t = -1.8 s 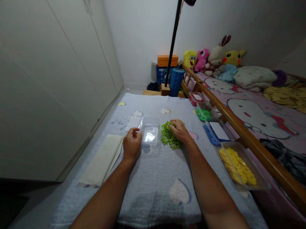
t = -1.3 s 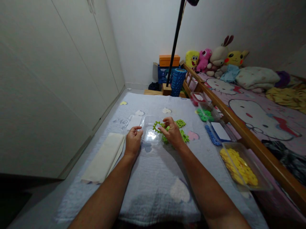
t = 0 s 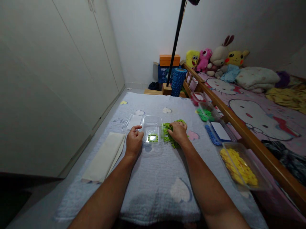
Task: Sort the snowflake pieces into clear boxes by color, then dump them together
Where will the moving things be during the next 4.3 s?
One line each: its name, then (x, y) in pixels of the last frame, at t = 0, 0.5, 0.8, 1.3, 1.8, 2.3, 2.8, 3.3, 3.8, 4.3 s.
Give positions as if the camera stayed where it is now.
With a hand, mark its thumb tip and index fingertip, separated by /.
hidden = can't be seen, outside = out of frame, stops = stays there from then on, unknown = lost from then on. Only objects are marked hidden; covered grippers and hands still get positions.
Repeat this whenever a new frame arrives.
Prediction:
green square snowflake piece: (167, 127) (161, 123) (153, 128) stops
green snowflake piece: hidden hidden hidden hidden (166, 127) (166, 127) (166, 116) (149, 134) stops
right hand: (169, 130)/(169, 128) (165, 122)/(164, 117) (156, 125)/(154, 124) (159, 125)/(156, 125) (169, 127)/(168, 124) (169, 125)/(167, 123) (170, 115)/(170, 115) (152, 129)/(151, 129) (169, 121)/(165, 121) (164, 134)/(164, 128)

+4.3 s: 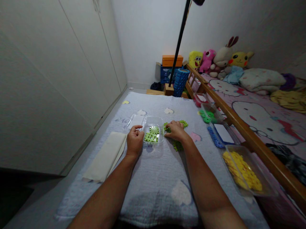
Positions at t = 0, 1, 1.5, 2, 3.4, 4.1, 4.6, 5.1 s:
green ring snowflake piece: (167, 127) (167, 127) (162, 119) (155, 129) (156, 129) hidden hidden hidden
green frame snowflake piece: hidden hidden hidden hidden (171, 123) (155, 128) stops
right hand: (166, 135)/(165, 129) (173, 129)/(172, 129) (167, 121)/(166, 121) (158, 127)/(158, 127) (175, 120)/(172, 120) (158, 125)/(157, 126) (163, 126)/(158, 124) (182, 125)/(185, 121)

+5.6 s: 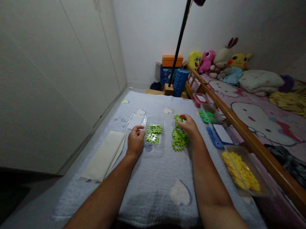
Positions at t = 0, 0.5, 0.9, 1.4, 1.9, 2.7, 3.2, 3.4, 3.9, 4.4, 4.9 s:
green round snowflake piece: (178, 120) (153, 131) (153, 131) (154, 131) (154, 131) hidden hidden hidden hidden hidden hidden
green square snowflake piece: hidden (179, 125) (179, 125) (179, 125) (179, 125) (156, 127) (159, 127) stops
green frame snowflake piece: hidden hidden hidden hidden hidden hidden hidden (177, 146) (178, 145) (181, 137) (171, 132)
right hand: (178, 122)/(178, 117) (159, 138)/(156, 133) (160, 135)/(158, 133) (182, 127)/(180, 122) (181, 128)/(180, 123) (157, 130)/(158, 127) (166, 123)/(165, 121) (176, 120)/(175, 119) (180, 143)/(178, 134) (180, 133)/(179, 132) (173, 129)/(172, 129)

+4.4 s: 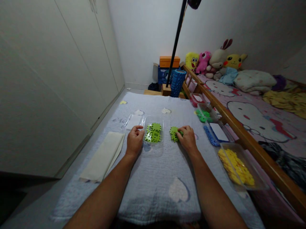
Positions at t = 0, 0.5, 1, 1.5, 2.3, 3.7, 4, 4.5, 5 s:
green frame snowflake piece: (178, 136) (169, 131) (152, 135) (154, 137) (154, 137) hidden hidden hidden hidden
green snowflake piece: hidden hidden hidden (178, 131) (179, 133) (160, 133) (157, 136) stops
right hand: (178, 132)/(176, 131) (171, 128)/(170, 129) (152, 131)/(154, 131) (177, 130)/(175, 128) (178, 133)/(176, 132) (162, 135)/(160, 129) (164, 135)/(162, 130) (164, 131)/(162, 129) (172, 130)/(169, 129)

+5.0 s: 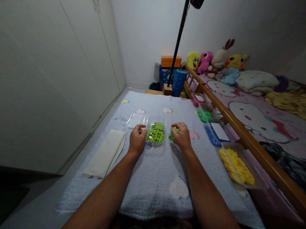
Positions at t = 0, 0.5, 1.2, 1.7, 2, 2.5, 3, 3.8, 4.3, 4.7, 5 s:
green snowflake piece: (174, 132) (173, 131) (171, 130) (158, 121) (154, 120) (154, 126) (157, 126) (157, 126) hidden hidden hidden
green solid snowflake piece: hidden hidden hidden hidden hidden hidden (172, 131) (171, 123) (159, 125) stops
right hand: (173, 129)/(170, 128) (173, 136)/(173, 132) (171, 131)/(171, 133) (159, 122)/(158, 123) (155, 121)/(154, 122) (156, 126)/(155, 124) (170, 121)/(168, 119) (170, 127)/(171, 122) (159, 128)/(159, 124) (171, 126)/(171, 122) (187, 136)/(185, 130)

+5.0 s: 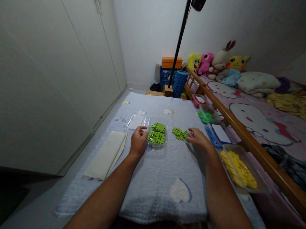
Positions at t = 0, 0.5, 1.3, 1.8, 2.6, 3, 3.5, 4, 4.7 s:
green triangular snowflake piece: (185, 135) (186, 134) (158, 130) (158, 129) (155, 133) hidden hidden hidden hidden
green round snowflake piece: (177, 132) (177, 132) (177, 132) (177, 132) (177, 132) (177, 131) (177, 126) (157, 133) (157, 133)
right hand: (188, 138)/(186, 131) (189, 137)/(186, 134) (161, 131)/(156, 129) (160, 126)/(158, 127) (156, 130)/(155, 132) (177, 132)/(179, 126) (176, 129)/(177, 124) (160, 139)/(159, 132) (181, 135)/(180, 129)

